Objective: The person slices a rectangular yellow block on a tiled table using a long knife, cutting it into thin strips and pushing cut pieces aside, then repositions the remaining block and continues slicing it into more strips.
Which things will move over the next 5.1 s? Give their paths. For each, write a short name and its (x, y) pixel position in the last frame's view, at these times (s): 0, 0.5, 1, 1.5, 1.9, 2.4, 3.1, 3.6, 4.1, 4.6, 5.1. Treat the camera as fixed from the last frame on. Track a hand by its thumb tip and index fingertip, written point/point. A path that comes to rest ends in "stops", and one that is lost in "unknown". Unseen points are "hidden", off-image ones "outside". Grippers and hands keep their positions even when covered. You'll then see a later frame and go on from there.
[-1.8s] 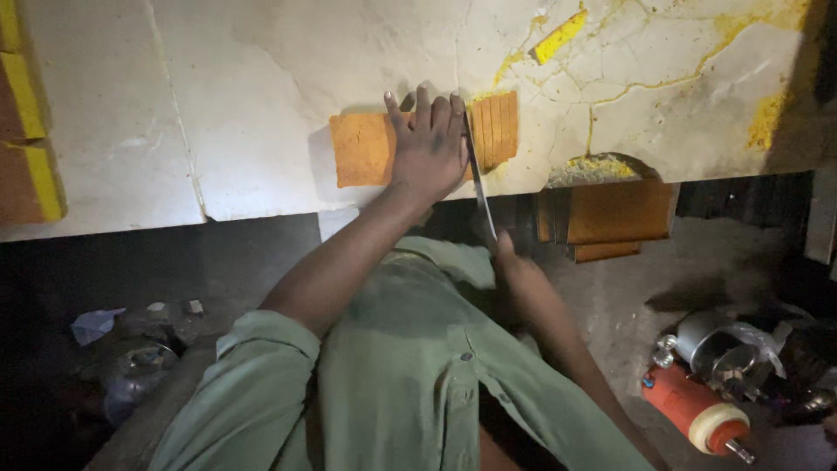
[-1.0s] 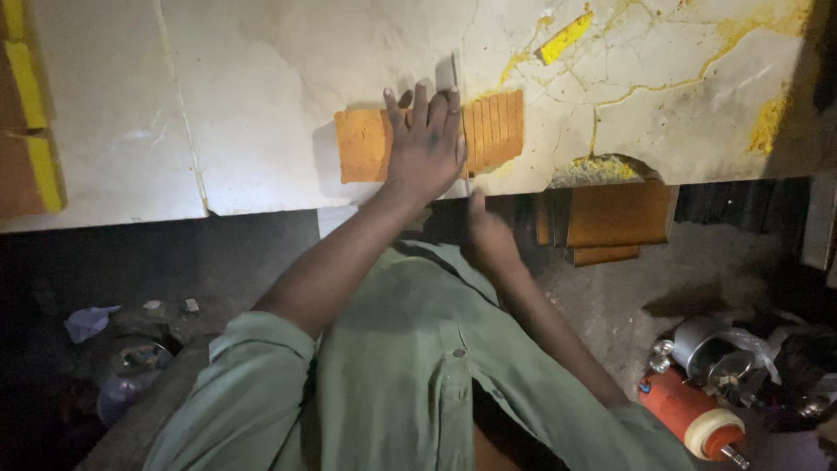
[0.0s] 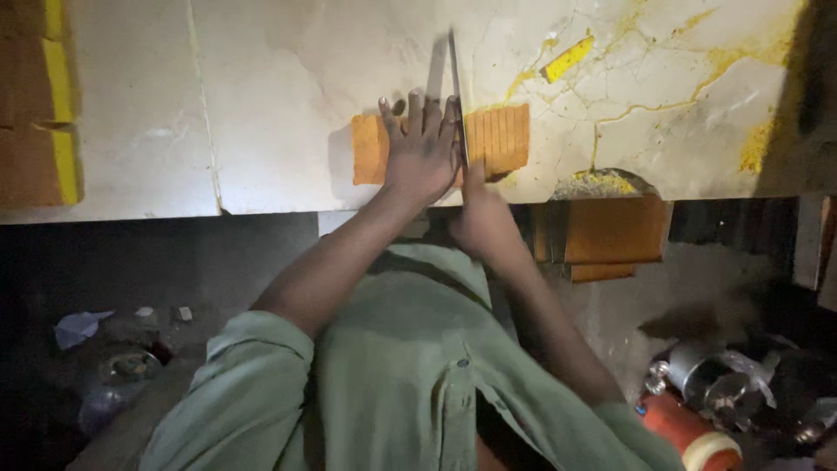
long knife: (460, 115) (458, 107) (457, 170) (461, 194) (445, 100) (444, 144) (438, 141) (448, 198) (424, 121) (420, 110) (429, 187)
left hand: (455, 144)/(445, 99) (452, 144)/(443, 97) (449, 149)/(438, 101) (442, 148)/(432, 102) (439, 141)/(425, 93) (436, 148)/(425, 101) (428, 147)/(416, 100) (425, 150)/(412, 103) (418, 140)/(405, 97) (412, 139)/(399, 94) (406, 138)/(392, 95)
right hand: (459, 214)/(481, 167) (462, 211)/(476, 172) (470, 251)/(477, 216) (453, 290)/(477, 231) (440, 205)/(458, 158) (449, 233)/(464, 208) (450, 234)/(460, 190) (459, 287)/(466, 260) (429, 235)/(441, 190) (421, 206)/(440, 168) (447, 267)/(443, 236)

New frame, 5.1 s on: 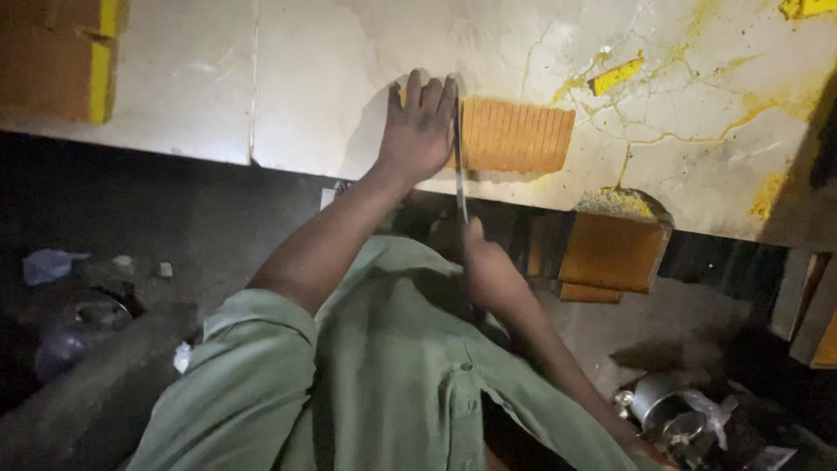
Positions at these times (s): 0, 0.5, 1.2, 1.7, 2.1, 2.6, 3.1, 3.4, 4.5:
long knife: (460, 177) (458, 88) (449, 75) (451, 102) (447, 184) (439, 60) (436, 115) (432, 48) (432, 67)
left hand: (451, 123)/(447, 77) (450, 124)/(447, 76) (442, 126)/(438, 78) (437, 126)/(437, 75) (433, 125)/(433, 79) (426, 124)/(425, 70) (425, 126)/(424, 71) (423, 121)/(423, 70) (414, 120)/(411, 73)
right hand: (464, 259)/(465, 228) (443, 186)/(466, 142) (434, 186)/(447, 142) (439, 209)/(460, 169) (418, 257)/(442, 249) (431, 181)/(453, 133) (426, 213)/(452, 172) (421, 163)/(445, 123) (404, 184)/(434, 141)

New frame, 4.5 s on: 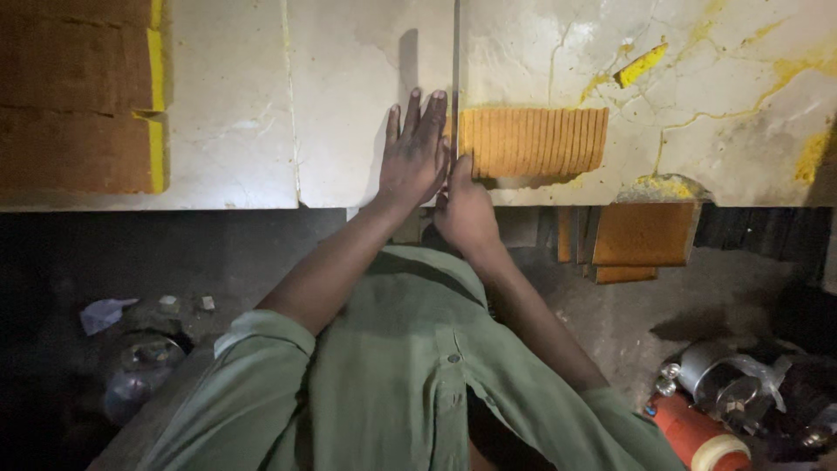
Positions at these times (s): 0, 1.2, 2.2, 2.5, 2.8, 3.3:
long knife: (456, 85) (456, 208) (444, 109) (444, 177) (444, 201) (529, 124)
left hand: (445, 140)/(438, 95) (444, 148)/(437, 102) (434, 152)/(426, 108) (433, 155)/(435, 112) (432, 155)/(434, 112) (424, 158)/(422, 116)
right hand: (442, 202)/(466, 156) (447, 283)/(463, 258) (434, 220)/(455, 184) (433, 265)/(449, 237) (430, 278)/(451, 243) (485, 233)/(507, 208)

